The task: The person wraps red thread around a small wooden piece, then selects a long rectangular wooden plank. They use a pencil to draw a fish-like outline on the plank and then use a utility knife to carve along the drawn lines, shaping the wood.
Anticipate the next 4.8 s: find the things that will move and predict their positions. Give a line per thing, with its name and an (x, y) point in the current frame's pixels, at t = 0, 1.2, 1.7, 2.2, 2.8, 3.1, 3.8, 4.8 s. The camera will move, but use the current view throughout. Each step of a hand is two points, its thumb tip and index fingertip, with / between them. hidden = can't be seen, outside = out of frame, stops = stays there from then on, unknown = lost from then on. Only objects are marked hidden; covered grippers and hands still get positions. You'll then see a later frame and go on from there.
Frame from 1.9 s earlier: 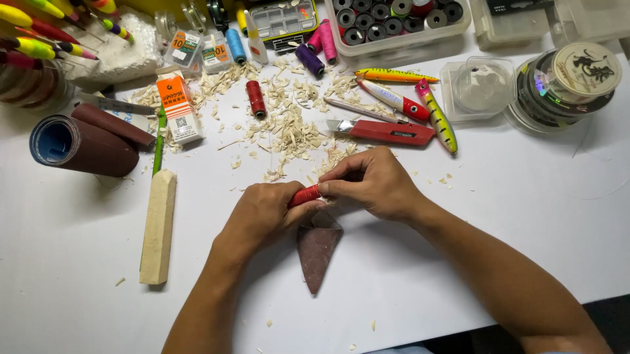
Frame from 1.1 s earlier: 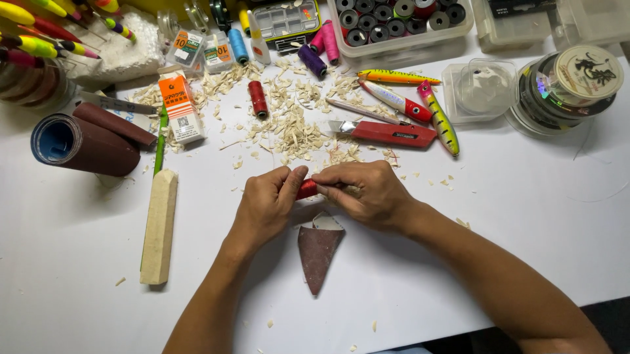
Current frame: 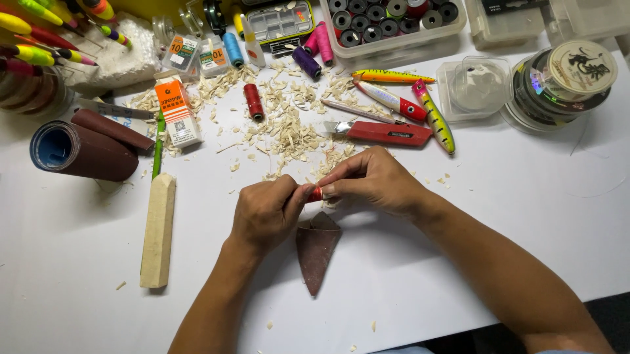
small wooden lure body wrapped in red thread: (311, 195) (301, 188) stops
left hand: (307, 186)/(293, 203) (291, 170)/(289, 197) (290, 164)/(294, 202) (284, 161)/(291, 203) (282, 159)/(287, 204) (282, 160)/(285, 205) (289, 162)/(290, 188) (285, 165)/(289, 200)
right hand: (325, 194)/(321, 184) (323, 186)/(318, 172) (319, 187)/(313, 182) (317, 189)/(313, 184) (314, 193)/(309, 186) (314, 195)/(308, 189) (318, 189)/(310, 175) (314, 191)/(305, 179)

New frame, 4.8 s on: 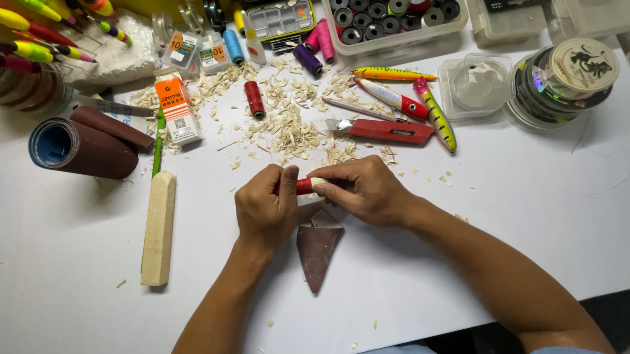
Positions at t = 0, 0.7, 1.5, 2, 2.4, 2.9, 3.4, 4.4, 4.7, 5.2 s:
small wooden lure body wrapped in red thread: (300, 187) (296, 190) (309, 169) (313, 174) (316, 177) (319, 168) (340, 132) (317, 168) (279, 143) (215, 108)
left hand: (286, 162)/(290, 197) (275, 154)/(284, 200) (309, 175)/(302, 154) (317, 183)/(310, 165) (319, 187)/(312, 170) (302, 180)/(299, 162) (284, 168)/(286, 163) (315, 182)/(307, 161) (278, 155)/(268, 144) (220, 120)/(204, 118)
right hand: (315, 187)/(306, 176) (314, 190)/(304, 177) (323, 176)/(320, 152) (322, 183)/(314, 144) (322, 185)/(315, 143) (328, 169)/(322, 132) (351, 138)/(356, 102) (334, 172)/(332, 151) (329, 169)/(324, 136) (329, 164)/(325, 141)

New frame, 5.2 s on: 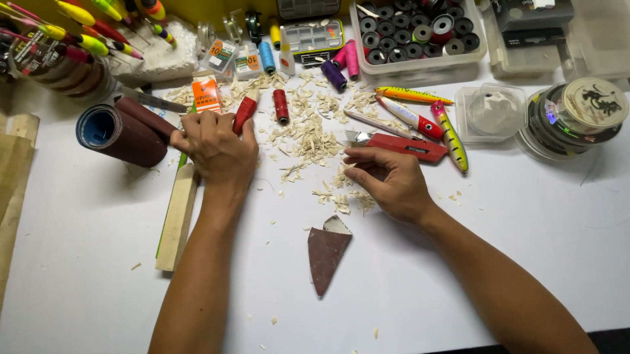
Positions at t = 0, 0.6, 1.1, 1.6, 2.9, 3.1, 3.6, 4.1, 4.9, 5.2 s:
long rectangular wooden plank: hidden outside (1, 240) outside (1, 231) (3, 240) outside outside (280, 182) (286, 191)
short rectangular wooden block: (15, 162) (15, 162) (15, 162) (15, 162) (25, 174) stops
left hand: (248, 123)/(234, 119) (1, 235)/outside (20, 235)/outside (16, 226)/outside (16, 229)/outside outside outside outside (211, 227)/(203, 208) (218, 233)/(217, 215)
right hand: (347, 173)/(345, 151) (350, 173)/(348, 155) (347, 173)/(344, 159) (347, 172)/(343, 161) (345, 174)/(343, 163) (345, 174)/(344, 163) (344, 175)/(343, 165) (344, 177)/(342, 165) (360, 162)/(365, 130) (365, 157)/(370, 136)

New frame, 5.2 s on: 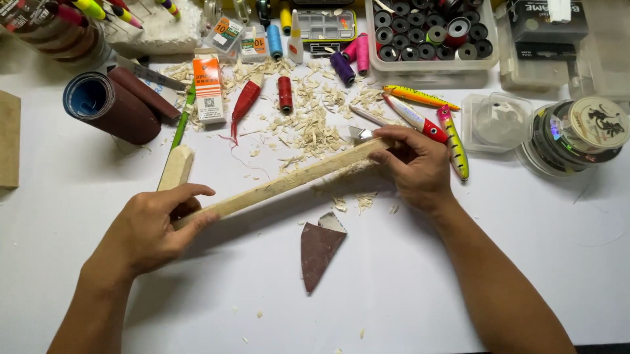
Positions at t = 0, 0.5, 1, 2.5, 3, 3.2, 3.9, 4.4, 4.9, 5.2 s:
long rectangular wooden plank: (285, 182) (255, 180) (263, 177) (271, 163) (267, 163) (268, 163) (271, 178) (274, 165) (269, 137) (261, 122)
folded piece of maroon sandpaper: (320, 250) (320, 250) (320, 250) (320, 250) (320, 250) (320, 250) (320, 250) (320, 250) (384, 263) (387, 214)
red utility knife: (386, 141) (382, 139) (378, 136) (393, 128) stops
left hand: (212, 219)/(211, 200) (210, 202)/(209, 179) (202, 182)/(213, 175) (199, 179)/(140, 170) (202, 176)/(145, 166) (199, 172)/(150, 159) (202, 190)/(149, 183) (254, 223)/(217, 212) (363, 280)/(379, 271) (376, 221)/(399, 211)
right hand: (369, 154)/(377, 133) (382, 134)/(377, 130) (382, 136)/(373, 133) (362, 177)/(365, 148) (363, 171)/(365, 147) (364, 170)/(364, 148) (386, 148)/(378, 160) (387, 153)/(384, 149) (402, 140)/(394, 137) (415, 136)/(405, 130)

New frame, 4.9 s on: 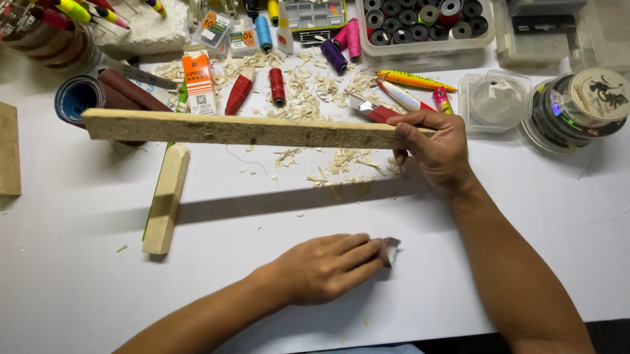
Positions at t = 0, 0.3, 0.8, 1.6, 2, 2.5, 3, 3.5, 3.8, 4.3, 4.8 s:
small wooden lure body wrapped in red thread: (239, 92) (239, 92) (239, 92) (239, 92) (239, 92) (239, 92) (239, 92) (239, 92) (239, 92) (239, 92) (219, 106)
long rectangular wooden plank: (264, 131) (256, 117) (236, 99) (234, 103) (251, 165) (270, 216) (279, 243) (260, 266) (261, 267) (270, 266) (257, 267)
folded piece of maroon sandpaper: (386, 252) (387, 202) (359, 189) (309, 166) (97, 213) (97, 205) stops
red thread spool: (277, 86) (277, 86) (277, 86) (277, 86) (277, 86) (277, 86) (277, 86) (277, 86) (277, 86) (271, 62) (275, 65)
pile of wood shavings: (310, 106) (310, 106) (325, 84) (306, 86) (306, 86) (306, 86) (306, 86) (311, 90) (312, 73) stops
left hand: (363, 269)/(380, 259) (375, 209)/(397, 198) (347, 161)/(368, 142) (288, 184)/(293, 162) (103, 211)/(93, 200) (94, 227)/(86, 207) (260, 245)/(262, 219) (243, 251)/(249, 239) (241, 254)/(250, 240) (248, 249)/(254, 238) (250, 254)/(254, 243)
right hand: (397, 126)/(390, 124) (411, 122)/(401, 116) (434, 119)/(418, 117) (433, 118)/(417, 119) (383, 150)/(381, 143) (383, 227)/(377, 207) (414, 208)/(378, 188) (305, 138)/(285, 114) (266, 224)/(238, 204) (271, 85)/(253, 87) (223, 99)/(222, 98)

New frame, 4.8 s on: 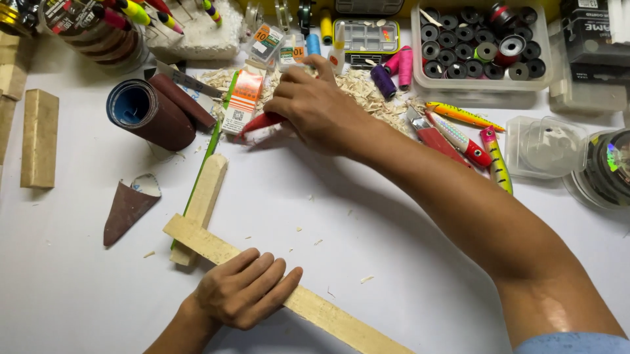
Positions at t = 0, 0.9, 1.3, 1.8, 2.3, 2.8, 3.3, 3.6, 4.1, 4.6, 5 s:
small wooden lure body wrapped in red thread: (266, 121) (257, 160) stops
long rectangular wooden plank: (298, 298) (291, 290) (290, 290) (278, 289) (278, 280) (294, 279) (279, 294) (277, 295) (287, 268) (296, 237) (288, 218)
orange and white carton: (243, 101) (239, 108) (238, 83) (186, 27) (177, 36) (181, 44) stops
left hand: (292, 284)/(296, 271) (291, 279)/(296, 268) (287, 281)/(294, 268) (286, 279)/(291, 270) (283, 271)/(290, 263) (278, 270)/(285, 256) (272, 291)/(282, 273) (277, 285)/(282, 275) (285, 280)/(286, 246) (291, 237)/(294, 219) (309, 232)/(289, 199)
right hand: (273, 115)/(271, 114) (216, 100)/(237, 76) (233, 96)/(223, 24) (197, 48)/(186, 32) (189, 56)/(181, 1) (314, 208)/(284, 197) (328, 243)/(297, 209) (328, 269)/(295, 235) (354, 172)/(340, 130) (393, 156)/(387, 120) (431, 149)/(448, 123)

